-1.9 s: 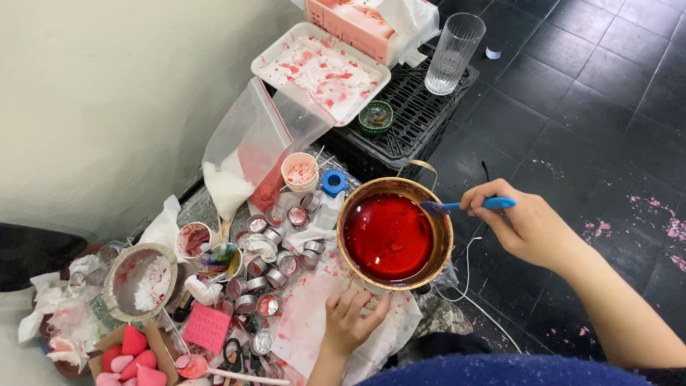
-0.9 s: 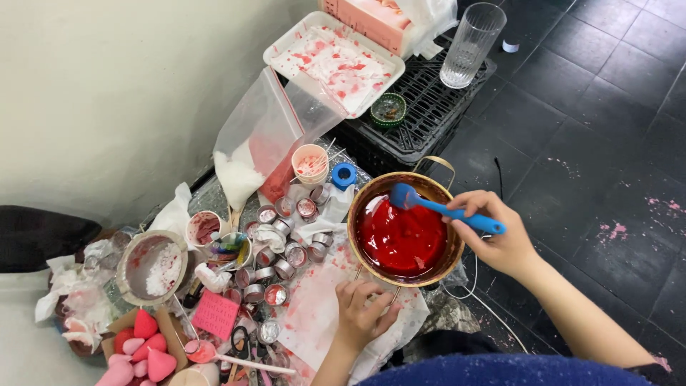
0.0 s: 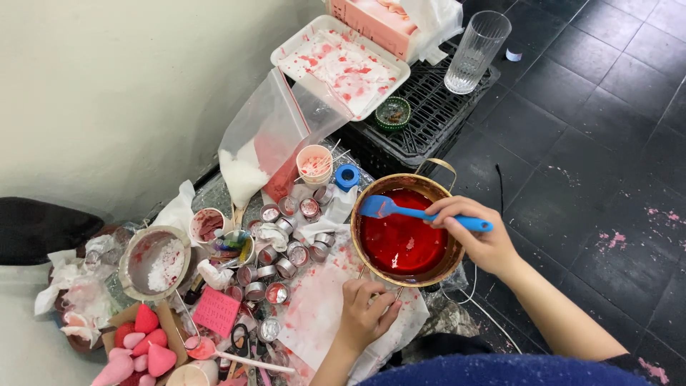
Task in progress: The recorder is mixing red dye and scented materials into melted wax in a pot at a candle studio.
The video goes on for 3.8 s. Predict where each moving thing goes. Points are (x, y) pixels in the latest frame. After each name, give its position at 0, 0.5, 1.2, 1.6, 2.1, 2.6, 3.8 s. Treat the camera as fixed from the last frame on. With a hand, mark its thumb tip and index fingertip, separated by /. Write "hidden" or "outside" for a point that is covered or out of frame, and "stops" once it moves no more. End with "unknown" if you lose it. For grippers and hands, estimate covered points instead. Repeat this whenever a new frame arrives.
blue silicone spatula: (424, 214) (426, 224) (457, 226) (417, 225) (442, 217) (443, 194) (416, 181)
right hand: (447, 221)/(437, 224) (440, 229)/(435, 228) (473, 217)/(470, 231) (434, 220)/(432, 233) (460, 211)/(459, 213) (457, 192)/(464, 186) (421, 182)/(422, 172)

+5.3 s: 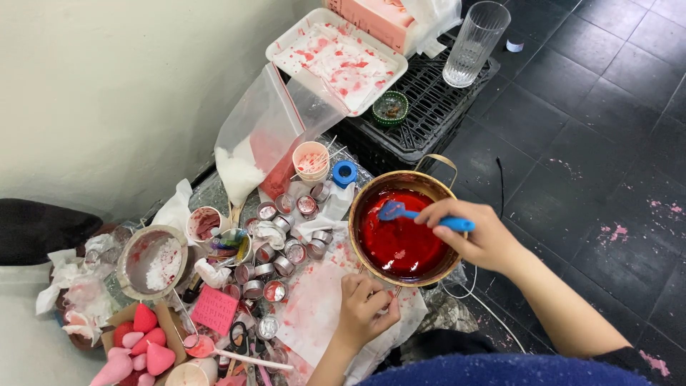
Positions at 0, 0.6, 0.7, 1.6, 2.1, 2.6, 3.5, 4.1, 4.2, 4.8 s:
blue silicone spatula: (422, 217) (457, 197) (455, 197) (438, 214) (447, 224) (420, 212) (424, 229) (457, 197) (456, 196) (438, 194)
left hand: (392, 301)/(384, 303) (403, 297)/(390, 303) (404, 298)/(392, 304) stops
right hand: (435, 229)/(432, 224) (463, 195)/(473, 194) (461, 195)/(468, 194) (431, 227)/(443, 220) (443, 229)/(453, 231) (421, 217)/(428, 213) (431, 227)/(432, 227) (460, 202)/(466, 195) (461, 201)/(466, 195) (446, 198)/(448, 194)

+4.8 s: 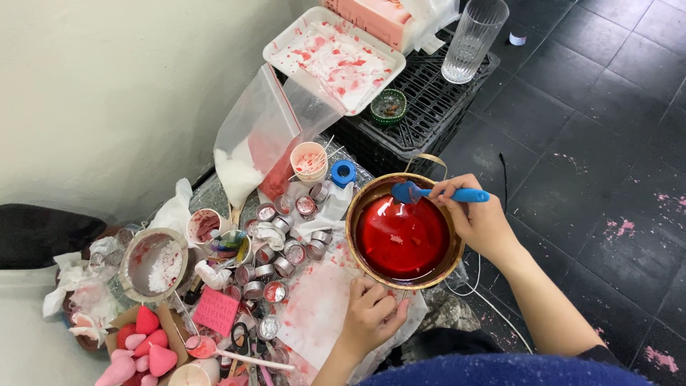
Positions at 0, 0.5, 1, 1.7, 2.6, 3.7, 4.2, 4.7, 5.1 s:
blue silicone spatula: (435, 193) (433, 195) (420, 202) (413, 198) (393, 205) (407, 207) (390, 227) (414, 255) (438, 219)
right hand: (444, 197)/(445, 193) (436, 199)/(439, 195) (426, 215)/(421, 206) (418, 211)/(414, 203) (400, 211)/(400, 210) (410, 206)/(406, 206) (392, 231)/(390, 234) (419, 260)/(422, 267) (443, 221)/(438, 222)

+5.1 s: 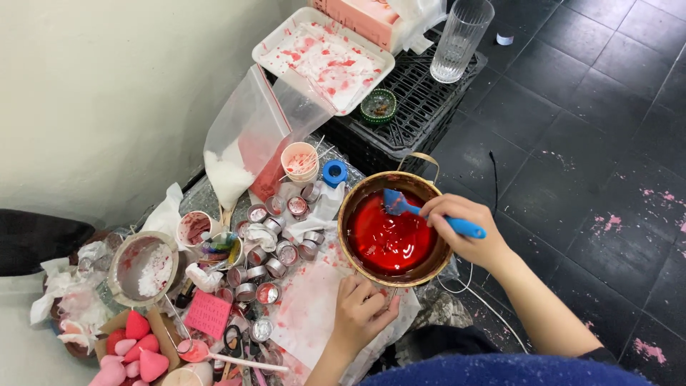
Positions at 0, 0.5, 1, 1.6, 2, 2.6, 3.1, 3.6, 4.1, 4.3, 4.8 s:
blue silicone spatula: (429, 214) (460, 206) (443, 204) (424, 209) (424, 197) (413, 185) (421, 179) (412, 176) (376, 193) (375, 214) (432, 233)
right hand: (434, 216)/(429, 217) (458, 201)/(463, 194) (444, 209)/(460, 202) (427, 219)/(438, 215) (425, 200)/(436, 195) (414, 186)/(417, 177) (418, 178)/(428, 168) (412, 175)/(416, 167) (382, 194)/(375, 188) (380, 218)/(371, 214) (446, 232)/(452, 242)

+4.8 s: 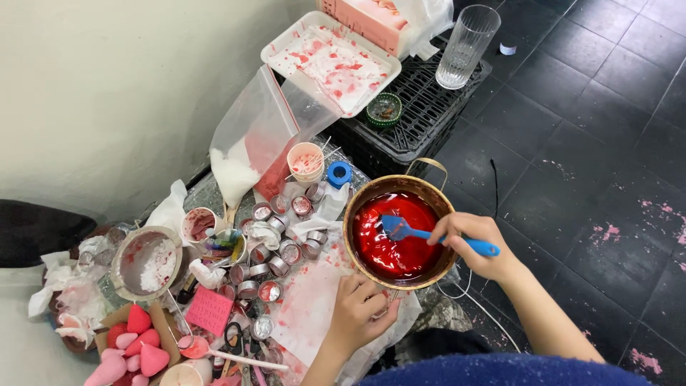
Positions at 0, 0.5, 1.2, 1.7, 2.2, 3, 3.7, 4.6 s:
blue silicone spatula: (435, 236) (467, 217) (438, 208) (447, 209) (459, 226) (421, 263) (398, 267) (423, 231)
left hand: (395, 303)/(378, 313) (398, 307)/(383, 311) (399, 306)/(385, 306) (402, 307)/(385, 307) (402, 305)/(385, 304) (407, 311)/(390, 313) (406, 307)/(392, 313) (401, 307)/(384, 316)
right hand: (449, 235)/(455, 245) (468, 217)/(478, 201) (441, 217)/(436, 207) (448, 219)/(444, 207) (453, 225)/(460, 220) (421, 250)/(428, 256) (390, 284)/(396, 272) (435, 229)/(432, 234)

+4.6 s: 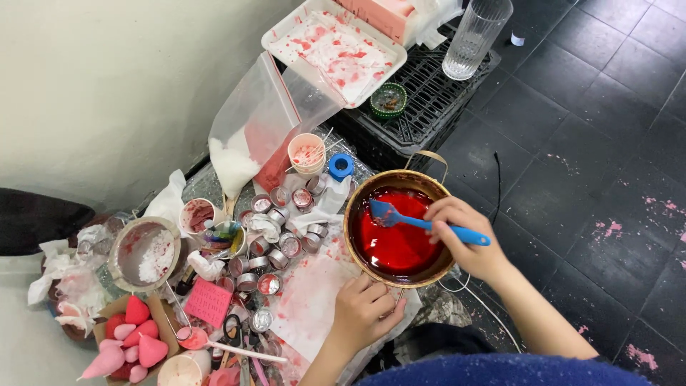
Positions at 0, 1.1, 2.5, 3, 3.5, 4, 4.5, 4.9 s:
blue silicone spatula: (427, 225) (436, 247) (494, 211) (517, 206) (465, 218) (440, 224) stops
right hand: (439, 223)/(435, 229) (448, 239)/(443, 250) (565, 179)/(521, 205) (606, 189)/(549, 212) (492, 219)/(478, 228) (475, 217)/(473, 212) (439, 277)/(436, 290) (412, 282)/(410, 286)

